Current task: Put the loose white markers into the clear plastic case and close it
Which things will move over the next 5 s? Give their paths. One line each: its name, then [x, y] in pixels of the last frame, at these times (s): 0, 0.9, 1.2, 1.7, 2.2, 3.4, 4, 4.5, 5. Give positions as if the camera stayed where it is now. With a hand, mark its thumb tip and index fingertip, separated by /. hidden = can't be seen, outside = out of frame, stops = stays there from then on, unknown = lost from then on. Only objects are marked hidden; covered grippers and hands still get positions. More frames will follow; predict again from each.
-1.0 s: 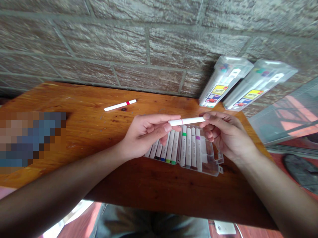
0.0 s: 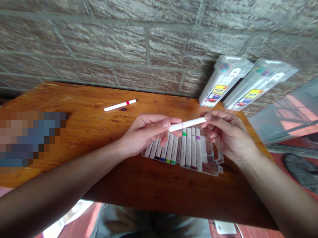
white marker with pink end: [190, 123] [188, 120] [187, 120] [187, 120] [185, 122] [184, 123] [184, 124] [183, 125] [185, 128]
left hand: [173, 122]/[181, 120] [174, 123]/[176, 118] [171, 120]/[175, 119] [177, 125]/[175, 119] [178, 129]/[173, 123] [175, 128]/[172, 124] [176, 127]/[173, 125] [175, 127]/[174, 124] [175, 130]/[176, 127]
right hand: [203, 116]/[204, 118] [204, 115]/[204, 117] [204, 116]/[204, 117] [203, 117]/[204, 117] [201, 119]/[202, 120] [200, 121]/[200, 122] [198, 123]/[199, 125] [196, 125]/[198, 124] [189, 129]/[193, 127]

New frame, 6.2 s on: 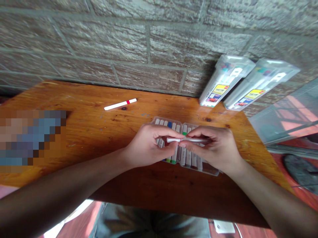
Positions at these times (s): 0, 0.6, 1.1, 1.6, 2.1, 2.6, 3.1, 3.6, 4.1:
white marker with pink end: [189, 140] [189, 139] [188, 139] [187, 137] [186, 132] [185, 129] [186, 125] stops
left hand: [178, 144]/[185, 139] [183, 144]/[184, 140] [178, 142]/[183, 140] [179, 139]/[181, 137] [180, 133]/[179, 131] [176, 127]/[176, 127] [174, 121]/[172, 121] [172, 119]/[171, 119] [172, 118]/[172, 119]
right hand: [182, 145]/[187, 141] [184, 142]/[186, 140] [182, 144]/[185, 140] [184, 141]/[185, 138] [186, 134]/[188, 132] [193, 131]/[193, 130] [202, 127]/[200, 126] [205, 126]/[203, 121] [208, 127]/[203, 121]

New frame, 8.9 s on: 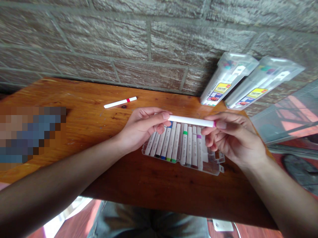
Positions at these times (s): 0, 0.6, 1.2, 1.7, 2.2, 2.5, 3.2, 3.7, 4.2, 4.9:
white marker with pink end: [187, 120] [187, 118] [191, 116] [193, 116] [192, 117] [190, 118] [187, 120] [185, 122] [185, 120] [189, 129]
left hand: [173, 115]/[172, 115] [174, 116]/[175, 116] [171, 118]/[180, 111] [173, 120]/[183, 112] [175, 120]/[183, 114] [176, 119]/[180, 115] [176, 122]/[176, 120] [179, 127]/[172, 123] [175, 123]/[174, 121] [180, 130]/[179, 129]
right hand: [213, 126]/[210, 118] [209, 120]/[206, 112] [212, 115]/[208, 110] [211, 113]/[209, 112] [212, 114]/[210, 113] [210, 115]/[208, 113] [206, 119]/[205, 116] [202, 122]/[202, 119] [204, 120]/[202, 118] [188, 133]/[188, 129]

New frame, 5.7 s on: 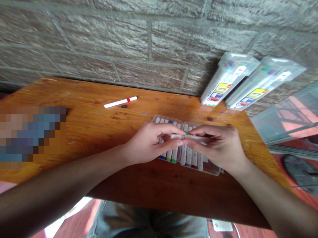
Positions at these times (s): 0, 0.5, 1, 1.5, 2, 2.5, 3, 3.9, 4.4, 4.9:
white marker with pink end: [193, 138] [191, 134] [190, 132] [189, 130] [189, 129] [189, 126] [186, 122] stops
left hand: [186, 142]/[186, 139] [181, 134]/[183, 134] [181, 131]/[181, 131] [179, 125]/[179, 126] [178, 124]/[178, 125] [176, 120]/[176, 123] [172, 116]/[172, 118] stops
right hand: [184, 141]/[189, 138] [186, 138]/[188, 136] [187, 137]/[187, 133] [188, 134]/[188, 128] [189, 135]/[187, 126] [192, 131]/[189, 123] [199, 128]/[197, 120] [208, 125]/[201, 118] stops

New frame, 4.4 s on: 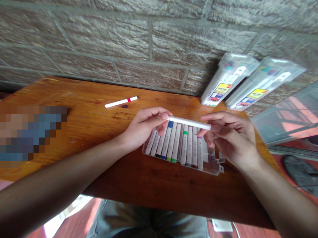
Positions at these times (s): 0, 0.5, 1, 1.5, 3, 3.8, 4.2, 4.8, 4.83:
white marker with pink end: [186, 122] [186, 122] [186, 121] [186, 121] [189, 120] [193, 118] [195, 118] stops
left hand: [172, 115]/[172, 119] [172, 115]/[172, 119] [174, 115]/[172, 118] [174, 116]/[173, 118] [174, 113]/[176, 116] [175, 118]/[182, 115] [176, 123]/[187, 114] [180, 127]/[188, 117] [180, 127]/[188, 118]
right hand: [209, 125]/[202, 118] [210, 125]/[201, 118] [203, 125]/[200, 118] [209, 124]/[201, 118] [209, 118]/[203, 117] [212, 111]/[208, 114] stops

